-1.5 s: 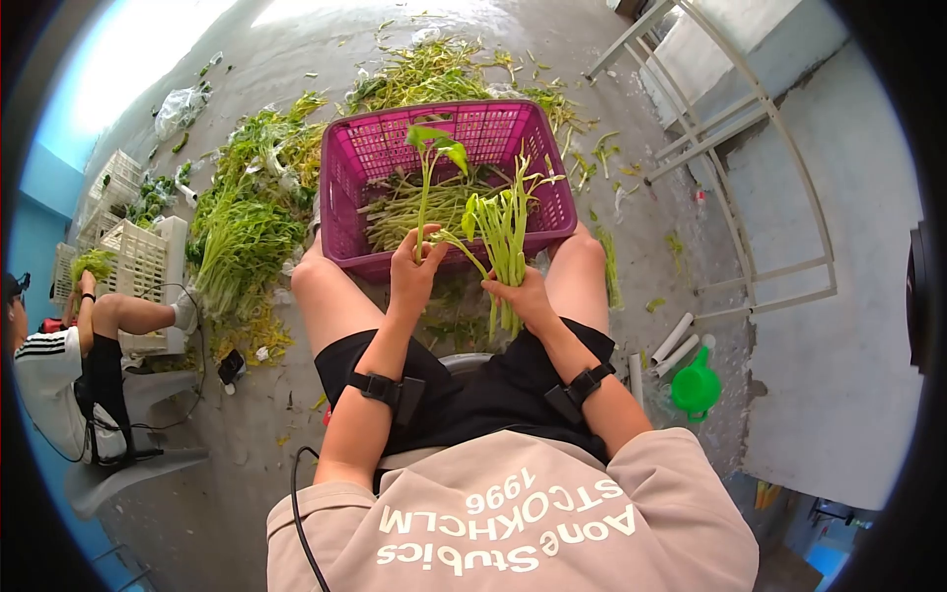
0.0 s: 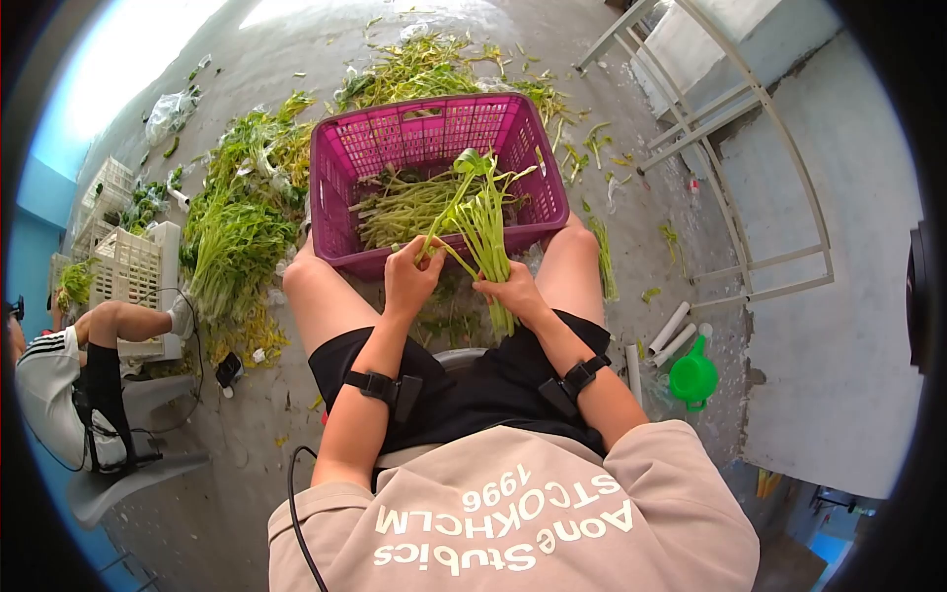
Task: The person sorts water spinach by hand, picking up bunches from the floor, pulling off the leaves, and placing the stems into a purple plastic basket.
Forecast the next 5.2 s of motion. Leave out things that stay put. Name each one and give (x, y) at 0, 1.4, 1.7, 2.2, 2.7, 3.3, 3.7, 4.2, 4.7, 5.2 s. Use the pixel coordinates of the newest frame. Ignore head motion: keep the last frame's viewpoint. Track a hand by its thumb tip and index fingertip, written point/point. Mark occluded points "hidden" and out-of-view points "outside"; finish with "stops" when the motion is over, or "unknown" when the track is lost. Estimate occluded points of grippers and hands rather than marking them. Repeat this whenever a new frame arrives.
bunch of water spinach stems: (487, 240) (474, 245) (494, 238) (489, 237) (475, 245) (518, 241) (519, 240) (515, 243) (488, 249) (485, 248)
left hand: (442, 251)/(437, 245) (400, 233)/(394, 232) (424, 237)/(420, 236) (472, 262)/(473, 265) (436, 241)/(448, 241) (452, 249)/(459, 250) (481, 275)/(486, 277) (479, 277)/(480, 273) (467, 262)/(465, 253) (464, 261)/(462, 246)
right hand: (476, 286)/(481, 278) (469, 293)/(474, 287) (476, 279)/(482, 274) (476, 277)/(478, 270) (464, 291)/(465, 277) (497, 256)/(496, 255) (496, 256)/(496, 254) (489, 265)/(491, 258) (472, 284)/(474, 264) (470, 289)/(471, 269)

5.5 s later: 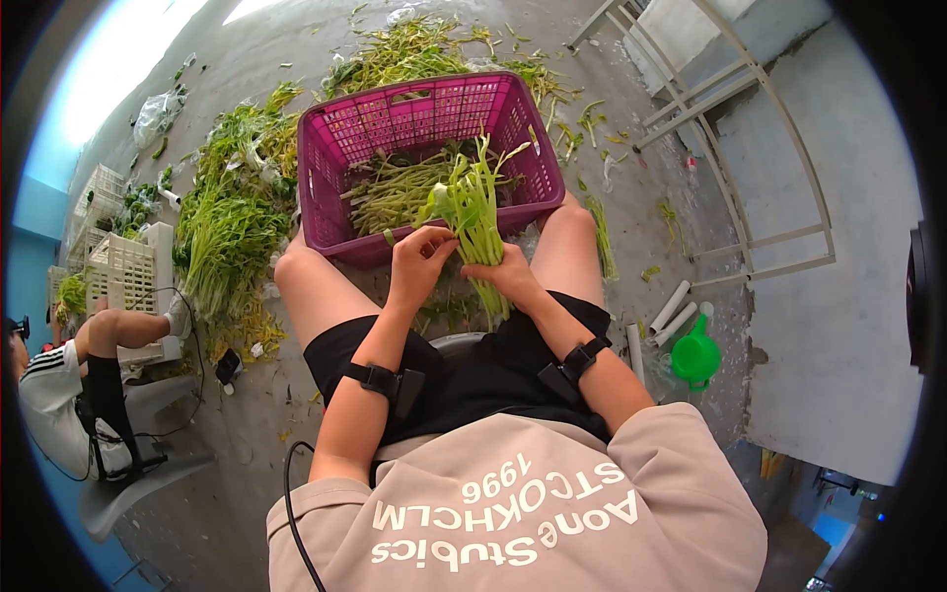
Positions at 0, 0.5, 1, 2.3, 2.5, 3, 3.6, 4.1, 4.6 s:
bunch of water spinach stems: (478, 231) (486, 230) (485, 229) (492, 228) (498, 223) stops
left hand: (454, 242)/(450, 236) (445, 236)/(444, 233) (385, 217)/(388, 216) (412, 210)/(423, 233) (218, 355)/(360, 418) outside outside unknown
right hand: (466, 272)/(466, 253) (469, 264)/(471, 253) (470, 265)/(470, 255) (471, 262)/(473, 251) (475, 255)/(478, 246) stops

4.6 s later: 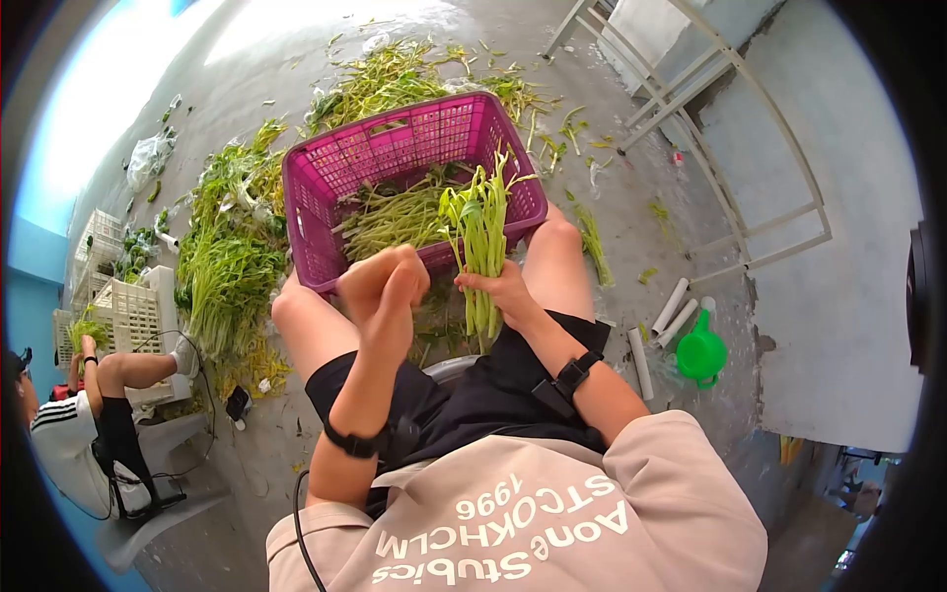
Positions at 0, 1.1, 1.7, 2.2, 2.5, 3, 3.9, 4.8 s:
bunch of water spinach stems: (482, 246) (464, 251) (481, 247) (472, 253) (469, 252) (453, 256) stops
left hand: (403, 274)/(404, 294) (453, 269)/(447, 274) (410, 257)/(407, 263) (423, 260)/(424, 263) (426, 260)/(426, 269) (425, 258)/(434, 263) (434, 263)/(435, 264) (420, 256)/(425, 258)
right hand: (463, 279)/(463, 270) (450, 291)/(452, 279) (458, 280)/(461, 279) (455, 289)/(455, 282) (454, 289)/(453, 283) (448, 302)/(446, 295) (447, 299)/(446, 296) (451, 290)/(446, 292)

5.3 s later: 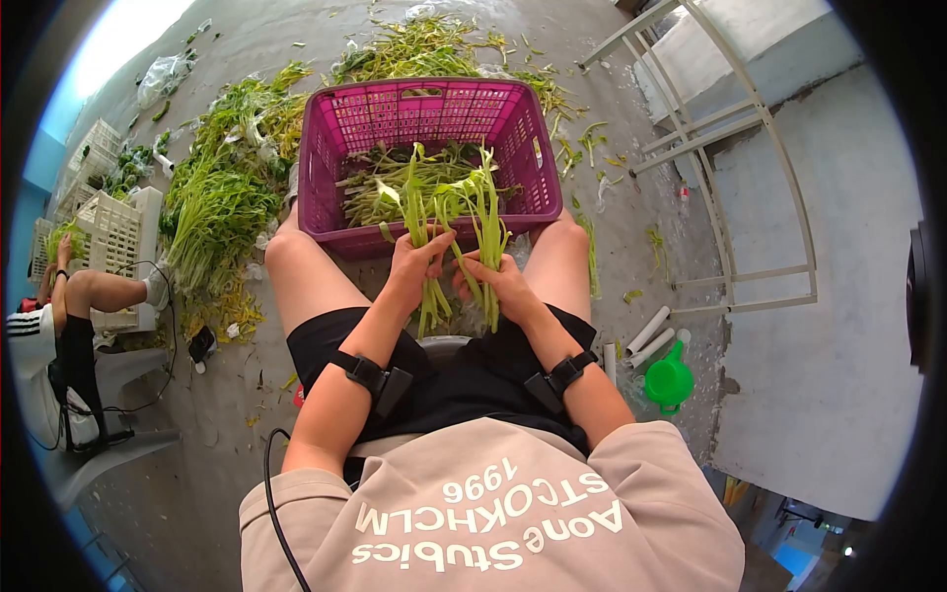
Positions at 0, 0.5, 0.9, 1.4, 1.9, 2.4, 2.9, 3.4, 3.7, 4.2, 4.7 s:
bunch of water spinach stems: (456, 234) (446, 235) (448, 234) (439, 234) (445, 232) (415, 216) (417, 228) (419, 225) (409, 216) (458, 240) (483, 233)
left hand: (449, 234)/(449, 236) (431, 224)/(432, 228) (450, 232)/(449, 234) (429, 216)/(437, 216) (462, 241)/(465, 229) (425, 196)/(426, 188) (427, 204)/(421, 195) (432, 200)/(420, 182) (443, 211)/(432, 191) (483, 246)/(480, 246) (471, 255)/(469, 242)
right hand: (467, 262)/(457, 264) (467, 263)/(457, 265) (455, 277)/(448, 275) (448, 275)/(447, 253) (445, 276)/(440, 259) (496, 235)/(459, 251) (505, 239)/(469, 244) (507, 243)/(471, 239) (489, 239)/(457, 243) (452, 286)/(445, 269) (472, 268)/(462, 257)

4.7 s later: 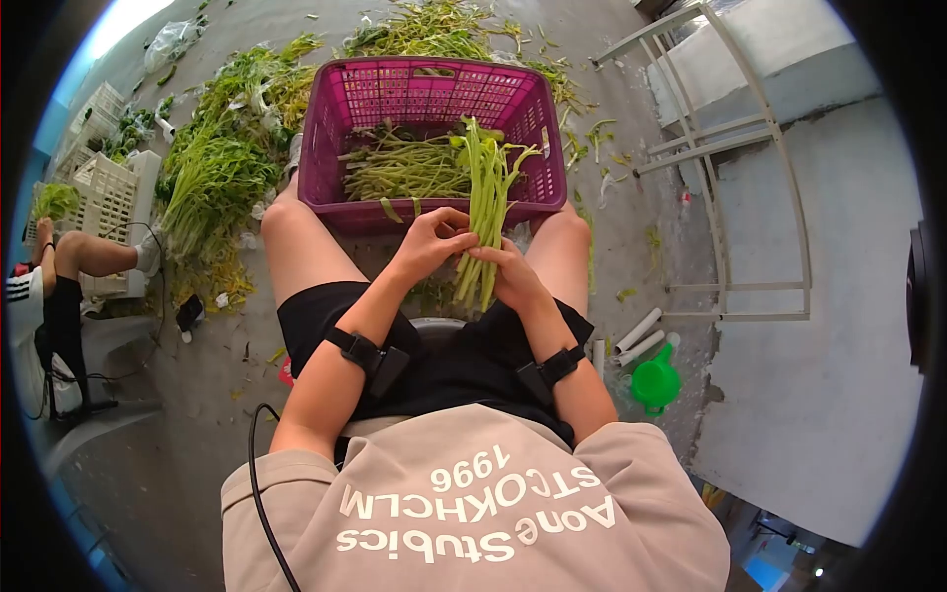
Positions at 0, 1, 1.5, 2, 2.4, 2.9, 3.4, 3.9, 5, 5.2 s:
bunch of water spinach stems: (487, 216) (490, 216) (480, 215) (484, 213) (496, 213) (489, 212) (463, 205) (389, 183) (465, 219) (454, 214)
left hand: (473, 237)/(471, 225) (477, 246)/(477, 230) (453, 236)/(458, 221) (469, 231)/(464, 232) (481, 257)/(475, 247) (468, 248)/(477, 236) (450, 212)/(452, 220) (411, 187)/(412, 185) (467, 233)/(469, 235) (459, 215)/(456, 218)
right hand: (473, 251)/(464, 238) (487, 235)/(480, 225) (477, 239)/(474, 230) (475, 239)/(473, 229) (488, 228)/(481, 219) (485, 231)/(475, 222) (476, 237)/(470, 228) (482, 239)/(480, 235) (465, 241)/(455, 237) (473, 232)/(463, 228)

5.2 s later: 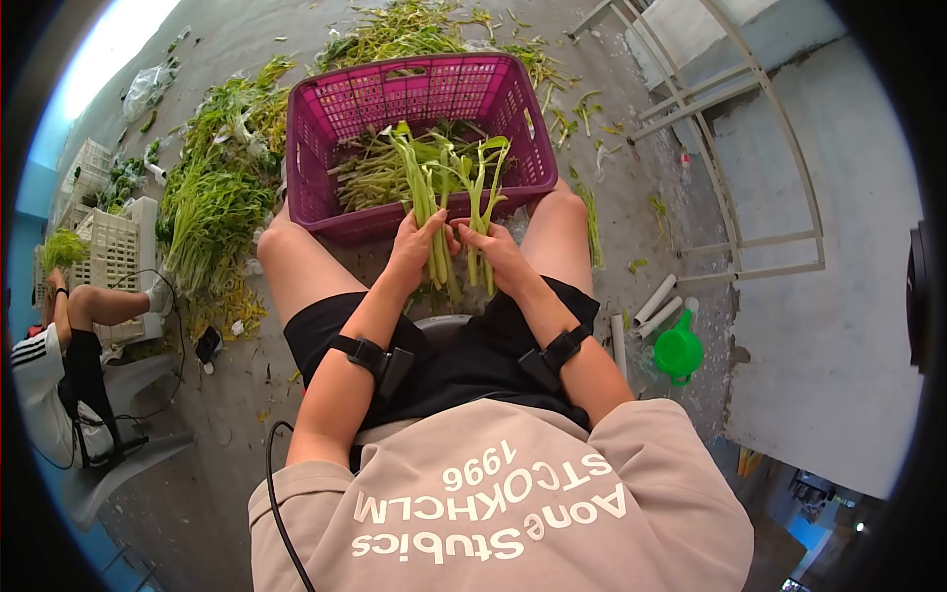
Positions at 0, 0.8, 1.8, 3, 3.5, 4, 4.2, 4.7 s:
bunch of water spinach stems: (441, 212) (439, 207) (512, 205) (439, 210) (388, 206) (372, 207) (368, 209) (377, 210)
left hand: (446, 212)/(444, 215) (448, 219)/(451, 217) (461, 228)/(461, 227) (458, 227)/(471, 232) (411, 199)/(410, 194) (398, 199)/(393, 193) (389, 197)/(385, 191) (404, 201)/(399, 195)
right hand: (462, 226)/(452, 224) (455, 230)/(445, 219) (483, 219)/(482, 212) (442, 271)/(440, 259) (474, 213)/(446, 238) (458, 233)/(449, 241) (446, 244)/(439, 249) (450, 246)/(445, 251)

